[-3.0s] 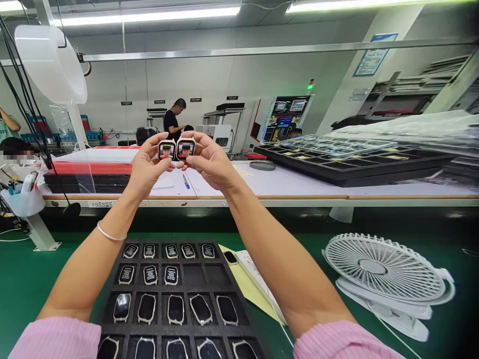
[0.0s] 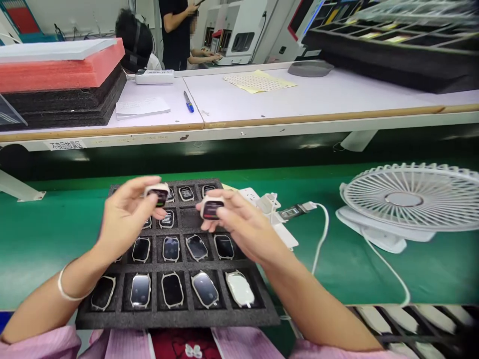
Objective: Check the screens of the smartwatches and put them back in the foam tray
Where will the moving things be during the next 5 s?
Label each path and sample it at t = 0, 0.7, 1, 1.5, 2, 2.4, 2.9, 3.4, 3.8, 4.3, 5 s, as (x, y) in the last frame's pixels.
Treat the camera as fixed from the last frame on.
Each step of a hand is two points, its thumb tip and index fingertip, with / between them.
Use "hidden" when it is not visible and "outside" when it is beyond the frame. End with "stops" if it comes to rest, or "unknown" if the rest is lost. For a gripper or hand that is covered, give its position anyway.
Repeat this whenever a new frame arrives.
silver smartwatch without strap: (157, 195) (194, 214) (191, 217) stops
silver smartwatch without strap: (116, 251) (116, 251) (116, 251) (114, 249) (124, 209) (150, 186) (145, 187) (145, 190) stops
silver smartwatch without strap: (141, 249) (141, 249) (141, 249) (138, 250) (150, 214) (169, 180) (164, 185) (161, 187) stops
left hand: (155, 198)/(152, 186) (197, 225)/(196, 204) (157, 225)/(156, 206) (122, 252)/(111, 247) (129, 212)/(126, 196) (164, 188)/(152, 179) (154, 188)/(149, 178) (153, 192)/(149, 178) stops
right hand: (216, 208)/(209, 197) (222, 223)/(212, 201) (219, 220)/(207, 201) (133, 257)/(146, 249) (141, 223)/(146, 212) (168, 183)/(169, 171) (162, 188)/(160, 180) (162, 189)/(157, 181) stops

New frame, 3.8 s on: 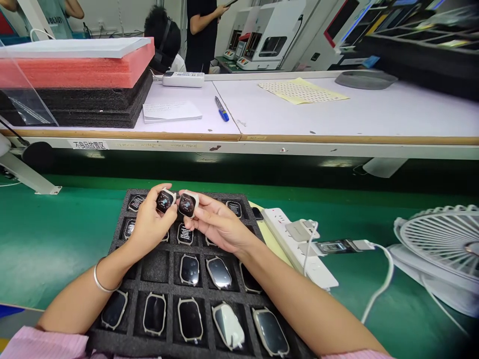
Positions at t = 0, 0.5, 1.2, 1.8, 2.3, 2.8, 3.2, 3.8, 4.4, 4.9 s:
silver smartwatch without strap: (165, 200) (165, 201) (166, 201) (166, 202) (170, 202) (170, 202) (166, 200) (173, 201) (176, 203) (177, 204)
silver smartwatch without strap: (188, 204) (193, 206) (196, 206) (197, 208) (199, 209) (201, 208) (198, 204) (203, 200) (203, 202) (203, 204)
right hand: (194, 209)/(181, 194) (194, 212)/(180, 196) (195, 209)/(182, 196) (197, 210)/(184, 197) (197, 210)/(185, 198) (198, 211)/(185, 199) (195, 204)/(183, 193) (196, 202)/(191, 188) stops

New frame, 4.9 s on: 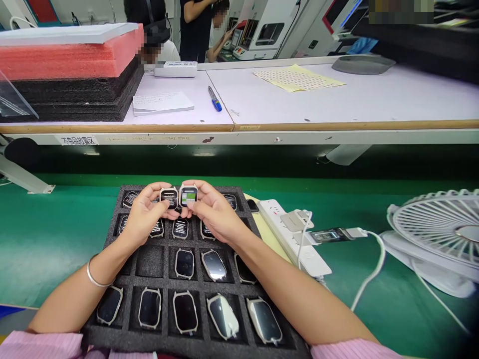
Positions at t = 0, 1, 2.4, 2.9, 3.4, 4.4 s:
silver smartwatch without strap: (169, 198) (172, 201) (185, 225) (178, 233) (168, 244) (164, 193)
left hand: (174, 201)/(168, 188) (172, 202)/(172, 191) (198, 255)/(196, 201) unknown

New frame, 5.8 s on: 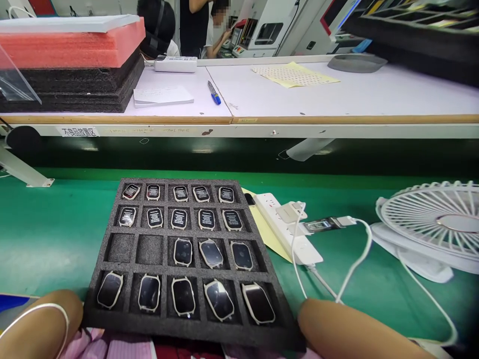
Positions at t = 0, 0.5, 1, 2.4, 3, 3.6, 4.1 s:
silver smartwatch without strap: hidden hidden (156, 166) (180, 178) (177, 131) hidden hidden
silver smartwatch without strap: hidden hidden hidden (204, 173) (208, 126) hidden hidden

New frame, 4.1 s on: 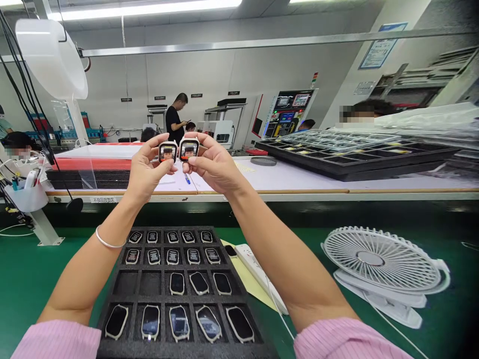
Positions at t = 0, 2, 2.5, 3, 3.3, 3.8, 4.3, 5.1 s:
silver smartwatch without strap: (168, 153) (165, 225) (144, 230) (116, 236) (130, 264) (124, 275) (132, 279) (129, 279)
silver smartwatch without strap: (189, 151) (182, 224) (176, 230) (168, 237) (158, 260) (153, 273) (152, 280) hidden
left hand: (179, 164)/(168, 138) (166, 226)/(162, 218) unknown
right hand: (188, 164)/(186, 139) (183, 228)/(181, 218) unknown

